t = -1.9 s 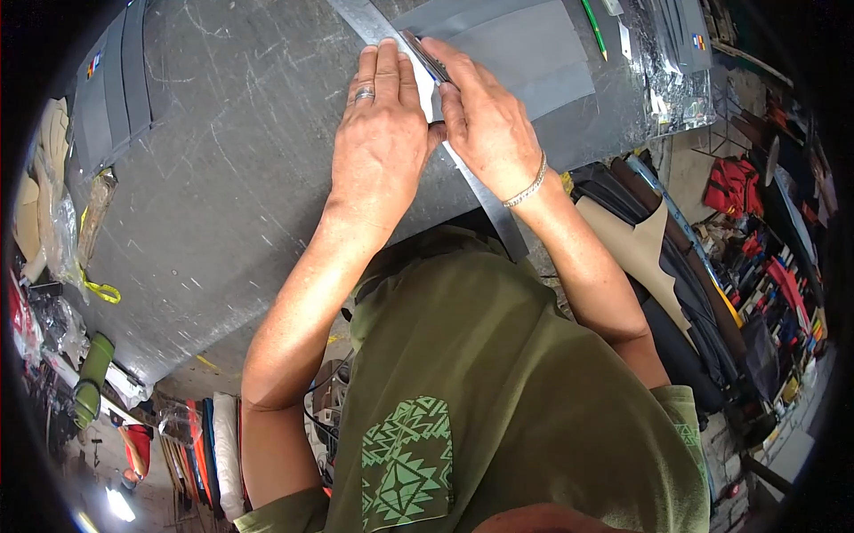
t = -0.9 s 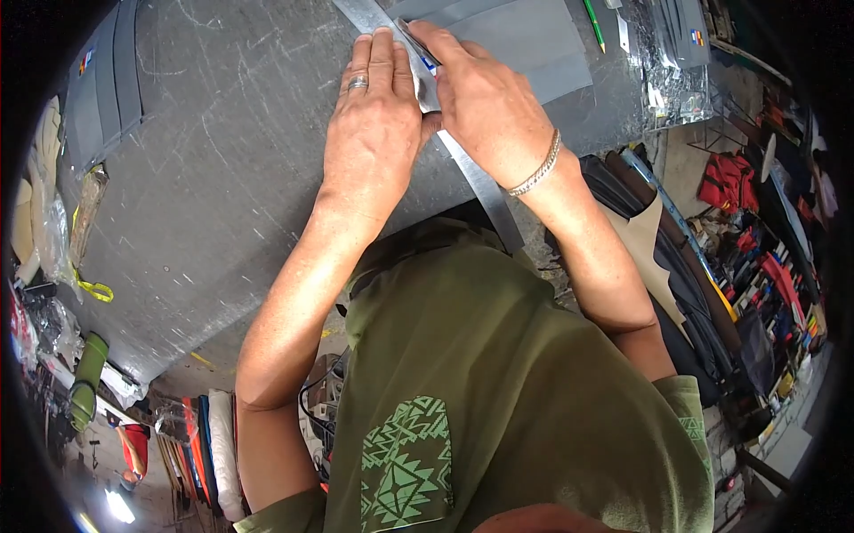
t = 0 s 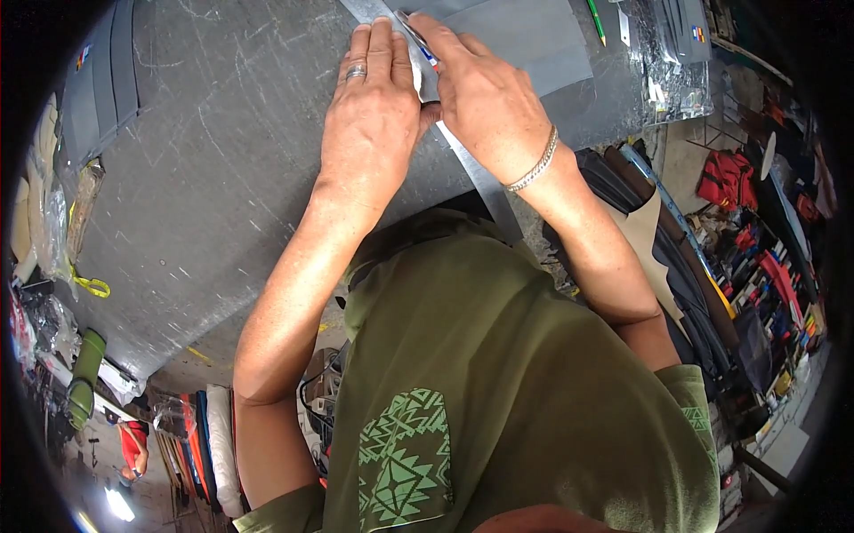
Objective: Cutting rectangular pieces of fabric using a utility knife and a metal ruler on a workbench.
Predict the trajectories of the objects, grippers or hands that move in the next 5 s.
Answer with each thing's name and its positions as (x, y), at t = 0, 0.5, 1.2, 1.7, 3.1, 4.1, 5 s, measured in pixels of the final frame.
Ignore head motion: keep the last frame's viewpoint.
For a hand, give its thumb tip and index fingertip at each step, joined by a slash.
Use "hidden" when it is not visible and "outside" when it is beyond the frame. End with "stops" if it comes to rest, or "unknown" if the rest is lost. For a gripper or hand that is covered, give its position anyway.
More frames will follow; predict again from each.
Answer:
long metal ruler: (427, 93) (440, 98) (447, 89) (441, 86) (434, 83) (434, 95) (417, 55)
red and silver utility knife: (420, 40) (425, 37) outside outside (389, 7) hidden (523, 174)
left hand: (432, 110)/(402, 38) (436, 104)/(403, 34) (442, 105)/(395, 35) (439, 106)/(397, 37) (441, 108)/(398, 35) (441, 107)/(405, 32) (353, 17)/outside

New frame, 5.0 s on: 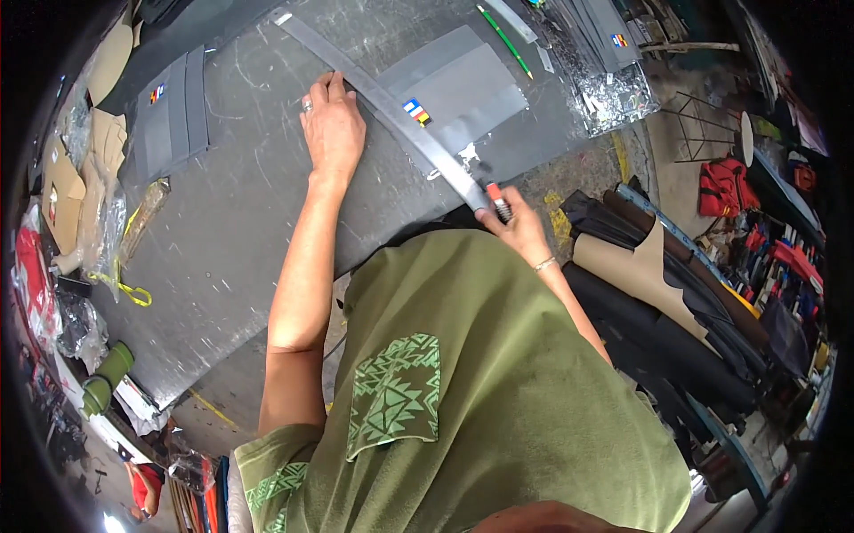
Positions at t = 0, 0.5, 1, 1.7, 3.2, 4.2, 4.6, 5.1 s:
long metal ruler: (396, 115) (483, 28) (468, 43) stops
gray fabric panel with flag patch: (450, 96) (446, 111) (397, 151) (404, 169) (372, 150) (371, 133) (371, 133) (369, 121)
red and silver utility knife: (496, 199) (549, 94) (537, 96) (520, 100) (520, 100) (518, 104) (553, 103) (556, 120)
narrow gray fabric strip: hidden (376, 73) (317, 111) (326, 120) outside hidden hidden hidden
left hand: (357, 96)/(345, 78) (374, 100)/(364, 88) (331, 128)/(332, 112) (341, 133)/(339, 116) (314, 195)/(309, 197) (307, 218)/(307, 215) (297, 223)/(296, 218) (396, 130)/(366, 115)
right hand: (482, 216)/(502, 202) (528, 108)/(554, 97) (456, 79)/(464, 52) (369, 120)/(372, 112) outside (501, 87)/(515, 62) (570, 66)/(565, 37) (573, 131)/(544, 114)

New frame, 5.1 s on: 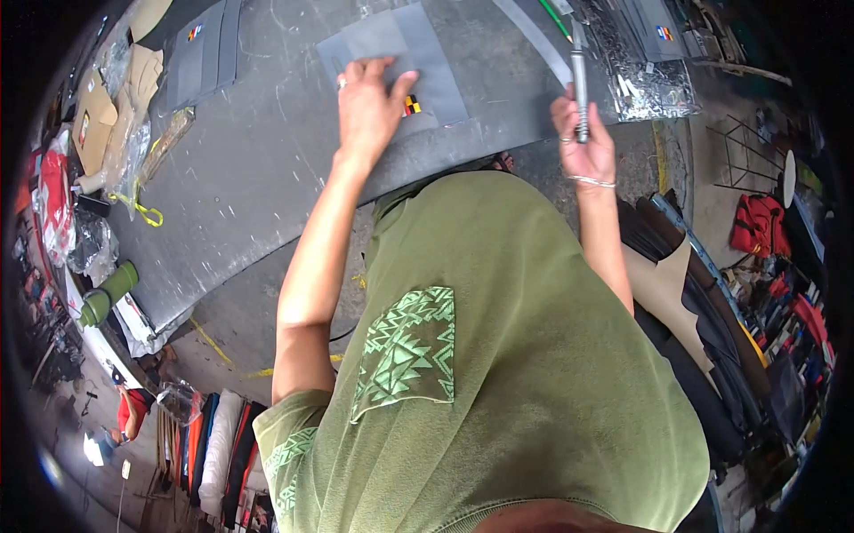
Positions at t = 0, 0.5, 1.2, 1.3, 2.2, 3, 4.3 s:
long metal ruler: (522, 24) (522, 24) (502, 5) (506, 5) (525, 51) (519, 44) (496, 85)
gray fabric panel with flag patch: (394, 69) (412, 58) (426, 75) (429, 72) (398, 63) (397, 94) (455, 84)
red and silver utility knife: (580, 87) (608, 98) (567, 55) (572, 56) (595, 137) (585, 134) (547, 167)
left hand: (416, 78)/(390, 62) (436, 107)/(440, 95) (409, 136)/(375, 98) (404, 134)/(364, 98) (405, 132)/(384, 111) (425, 104)/(392, 51) (480, 67)/(456, 19)
right hand: (602, 107)/(573, 85) (586, 87)/(583, 82) (554, 75)/(570, 58) (558, 76)/(574, 57) (580, 129)/(589, 132) (567, 126)/(573, 128) (528, 169)/(541, 165)

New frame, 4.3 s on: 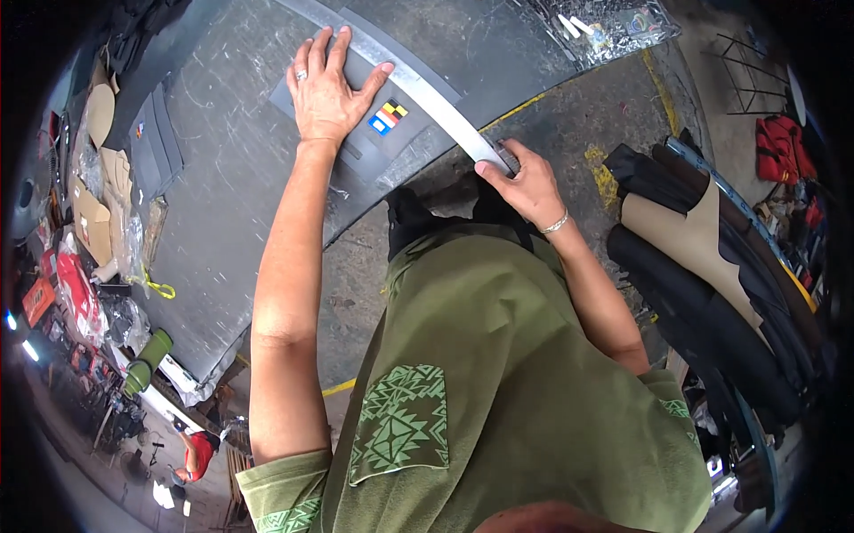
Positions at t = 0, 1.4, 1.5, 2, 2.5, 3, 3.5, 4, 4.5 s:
red and silver utility knife: (506, 156) (499, 142) (498, 140) (500, 137) (502, 136) stops
right hand: (487, 164)/(506, 152) (478, 139)/(496, 148) stops

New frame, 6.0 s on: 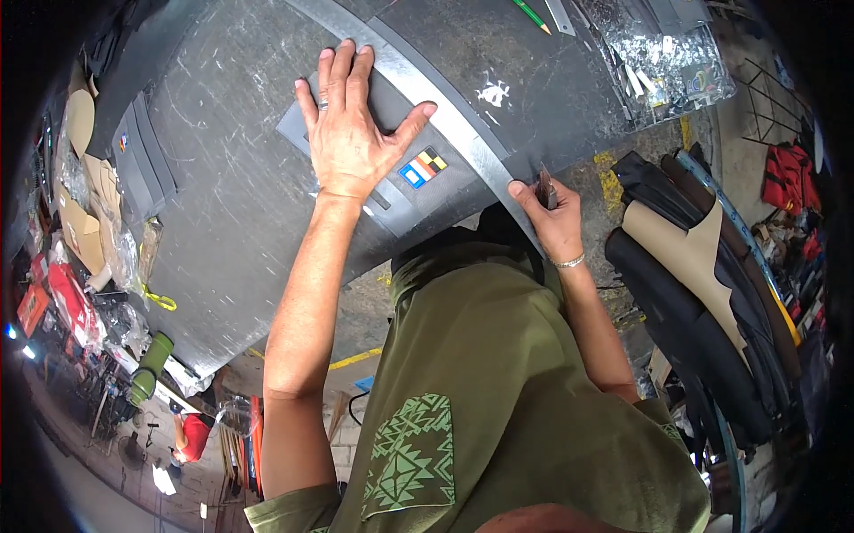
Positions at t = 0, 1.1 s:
red and silver utility knife: (546, 191) (539, 169)
right hand: (515, 185)/(528, 203) (514, 173)/(520, 180)

